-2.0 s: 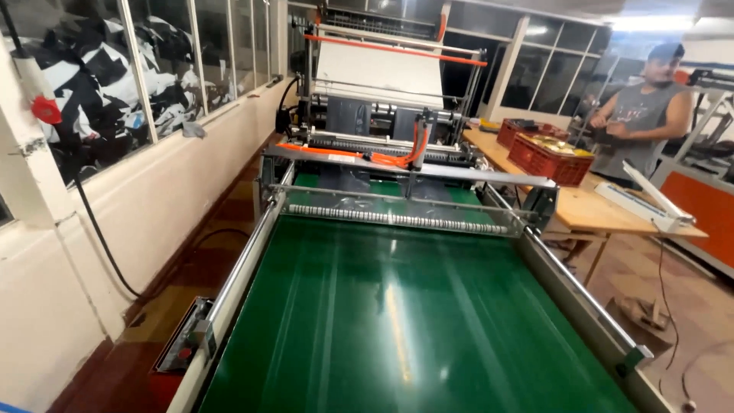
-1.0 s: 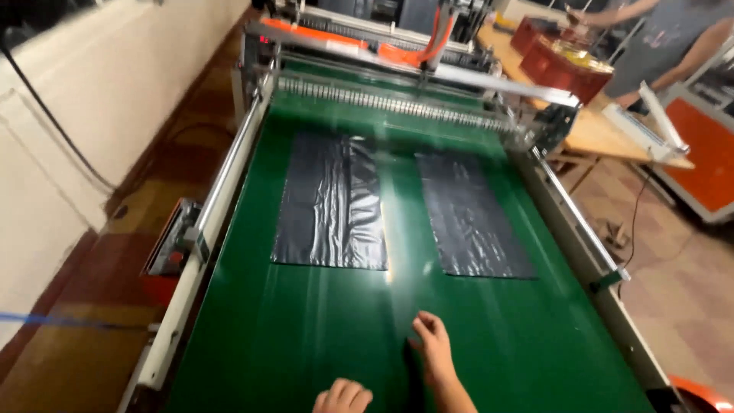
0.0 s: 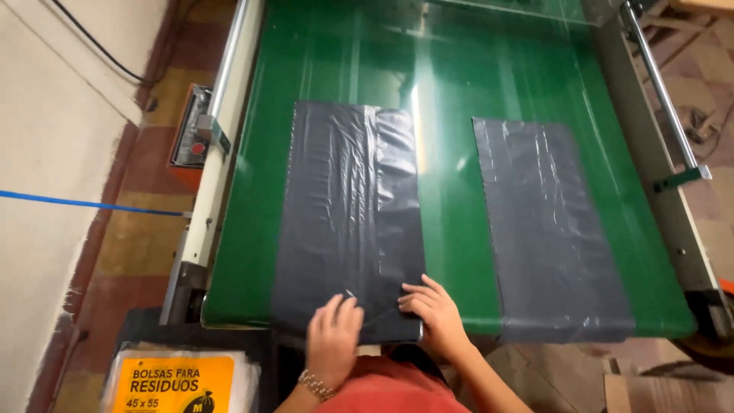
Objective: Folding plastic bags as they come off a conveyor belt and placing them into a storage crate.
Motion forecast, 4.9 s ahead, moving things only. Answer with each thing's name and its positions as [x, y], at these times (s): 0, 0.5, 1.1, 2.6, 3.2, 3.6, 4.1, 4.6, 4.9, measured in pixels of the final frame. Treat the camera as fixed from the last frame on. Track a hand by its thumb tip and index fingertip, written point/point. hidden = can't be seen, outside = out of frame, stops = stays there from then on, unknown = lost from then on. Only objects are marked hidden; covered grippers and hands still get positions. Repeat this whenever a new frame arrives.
black plastic bag: [350, 221] [378, 213] [366, 208] [363, 242] [370, 257] [369, 244] [359, 235] stops
black plastic bag: [548, 227] [548, 227] [548, 227] [548, 227] [548, 227] [548, 227] [532, 237] [536, 194] [494, 178]
left hand: [358, 320]/[360, 310] [290, 294]/[296, 284] [313, 167]/[305, 165] [342, 256]/[323, 218] [345, 238]/[346, 266] [352, 230]/[334, 231] [491, 346]/[537, 315] [517, 203]/[502, 208] [482, 130]/[468, 126]
right hand: [410, 312]/[403, 314] [430, 296]/[433, 294] [406, 170]/[414, 150] [382, 250]/[397, 212] [365, 299]/[359, 291] [379, 266]/[378, 263] [546, 334]/[532, 331] [589, 225]/[594, 212] [570, 155]/[583, 147]

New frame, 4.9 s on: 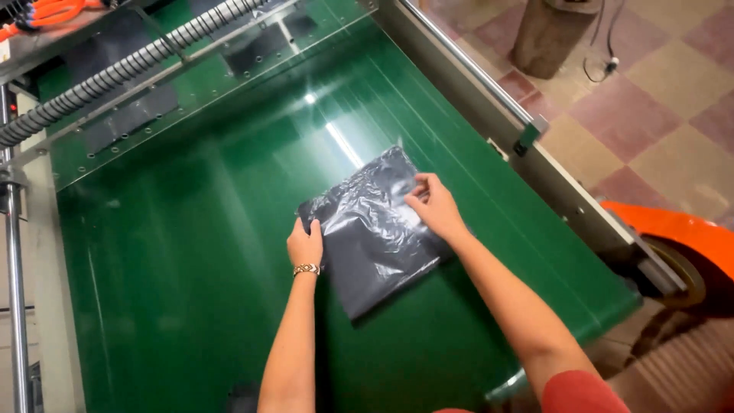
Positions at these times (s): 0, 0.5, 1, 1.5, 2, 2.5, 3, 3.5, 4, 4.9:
black plastic bag: [243, 400] [243, 400] [243, 400] [243, 400] [243, 400] [243, 400] [243, 400] [243, 400] [283, 406] outside
black plastic bag: [376, 233] [378, 239] [387, 257] [393, 257] [397, 248] [424, 272] [438, 257] [340, 353] [305, 373] outside
left hand: [317, 220]/[305, 219] [323, 219]/[318, 220] [310, 245]/[348, 239] [331, 284]/[320, 274] [373, 304]/[366, 306] [377, 255]/[386, 280] [406, 254]/[390, 251] [274, 407]/[250, 409] [250, 403]/[227, 409] outside
right hand: [406, 199]/[416, 178] [390, 175]/[412, 155] [407, 199]/[409, 196] [466, 245]/[458, 243] [405, 295]/[386, 280] [450, 296]/[447, 305] [448, 272]/[452, 274] [338, 391]/[343, 373] [288, 412]/[299, 400] outside

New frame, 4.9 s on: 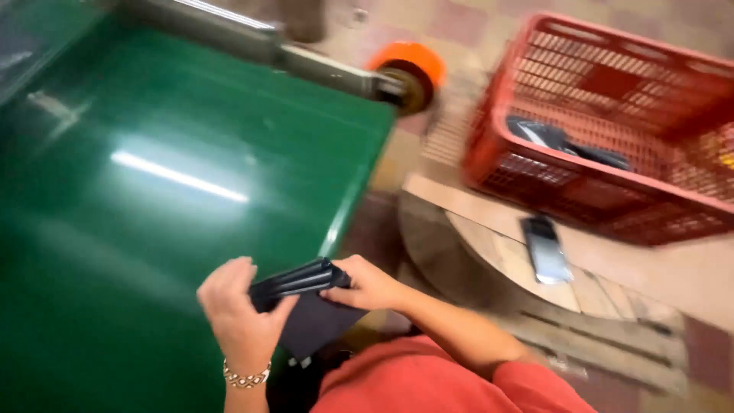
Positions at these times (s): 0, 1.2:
black plastic bag: [310, 312] [576, 180]
black plastic bag: [307, 301] [585, 173]
left hand: [294, 285]/[250, 268] [578, 171]/[593, 151]
right hand: [321, 293]/[318, 288] [588, 176]/[581, 187]

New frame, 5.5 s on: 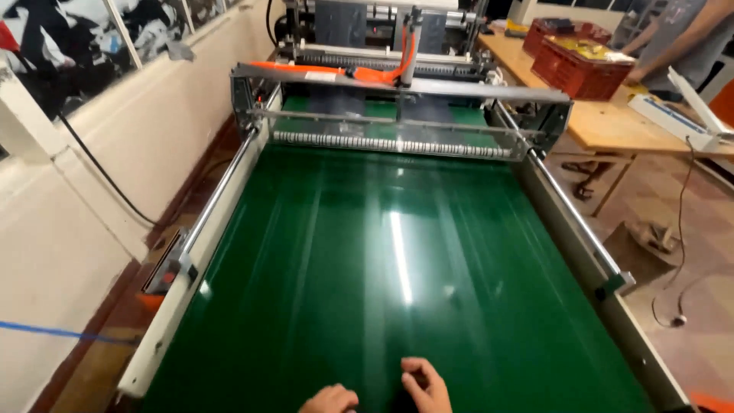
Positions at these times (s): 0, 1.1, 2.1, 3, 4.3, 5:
black plastic bag: [335, 112] [335, 112] [295, 297] [294, 309] [303, 302] [294, 325]
left hand: [354, 409]/[354, 406] outside/[304, 401] outside/[324, 388] outside [259, 259]/[245, 252] [234, 313]/[232, 309]
right hand: [403, 375]/[403, 363] [375, 368]/[378, 359] [372, 365]/[373, 358] [363, 410]/[347, 407] [335, 264]/[346, 255] [346, 340]/[339, 334]

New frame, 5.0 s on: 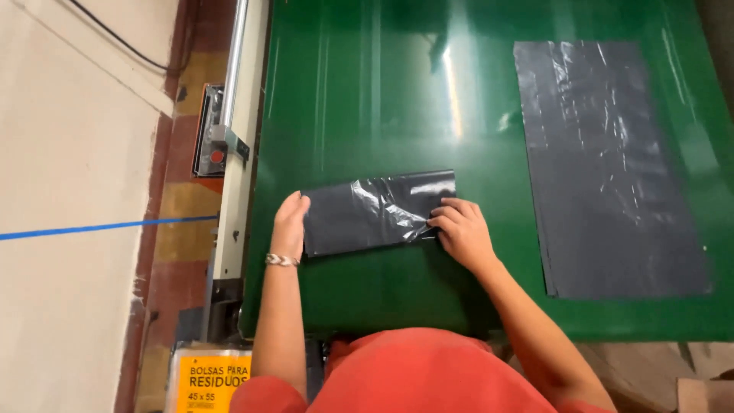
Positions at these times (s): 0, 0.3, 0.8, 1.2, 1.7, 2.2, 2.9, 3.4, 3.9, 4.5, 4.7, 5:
black plastic bag: [376, 213] [380, 214] [381, 204] [398, 225] stops
black plastic bag: [608, 170] [608, 170] [608, 170] [608, 170] [608, 170] [587, 169] [614, 214] [552, 167] [548, 173] [557, 193] [551, 200] [563, 196]
left hand: [305, 199]/[299, 193] [392, 226]/[383, 190] [332, 248]/[325, 244] [354, 208]/[368, 235] [373, 218]/[361, 202] [576, 316]/[578, 266] [565, 315]/[548, 313] [526, 110]/[504, 103] [512, 116]/[508, 104] [476, 135]/[502, 155] [485, 169]/[476, 161] [531, 216]/[532, 195]
right hand: [440, 229]/[433, 225] [367, 220]/[366, 189] [368, 247]/[369, 206] [402, 264]/[392, 261] [484, 255]/[475, 246] [652, 272]/[680, 279] outside/[704, 309] [639, 139]/[640, 135] [599, 122]/[616, 97] [638, 207]/[638, 202] [632, 226]/[632, 218] [629, 227]/[626, 221]

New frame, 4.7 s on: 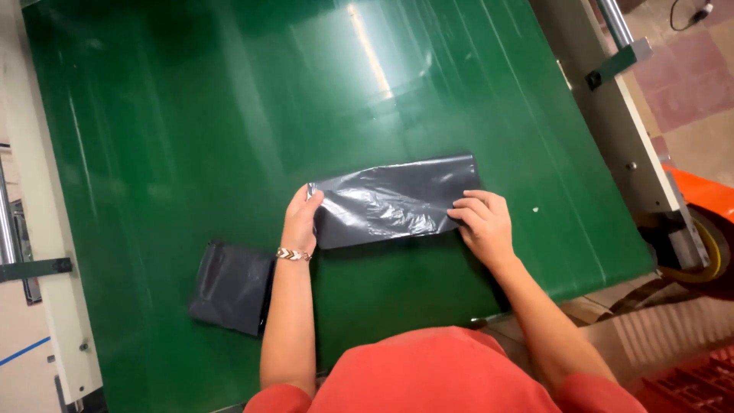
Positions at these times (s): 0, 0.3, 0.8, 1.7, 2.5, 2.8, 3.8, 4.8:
black plastic bag: [233, 288] [233, 288] [233, 288] [233, 288] [243, 283] [248, 313] outside outside
black plastic bag: [393, 202] [393, 204] [416, 236] [412, 241] [247, 276] [250, 308] outside outside
left hand: [316, 194]/[312, 184] [355, 241]/[346, 222] [417, 262]/[407, 256] [373, 262]/[366, 259] [232, 266]/[214, 262] [244, 298]/[231, 289] outside outside
right hand: [460, 217]/[450, 214] [457, 220]/[448, 217] [402, 282]/[393, 268] [416, 248]/[435, 218] [265, 288]/[280, 263] [250, 313]/[246, 252] outside outside

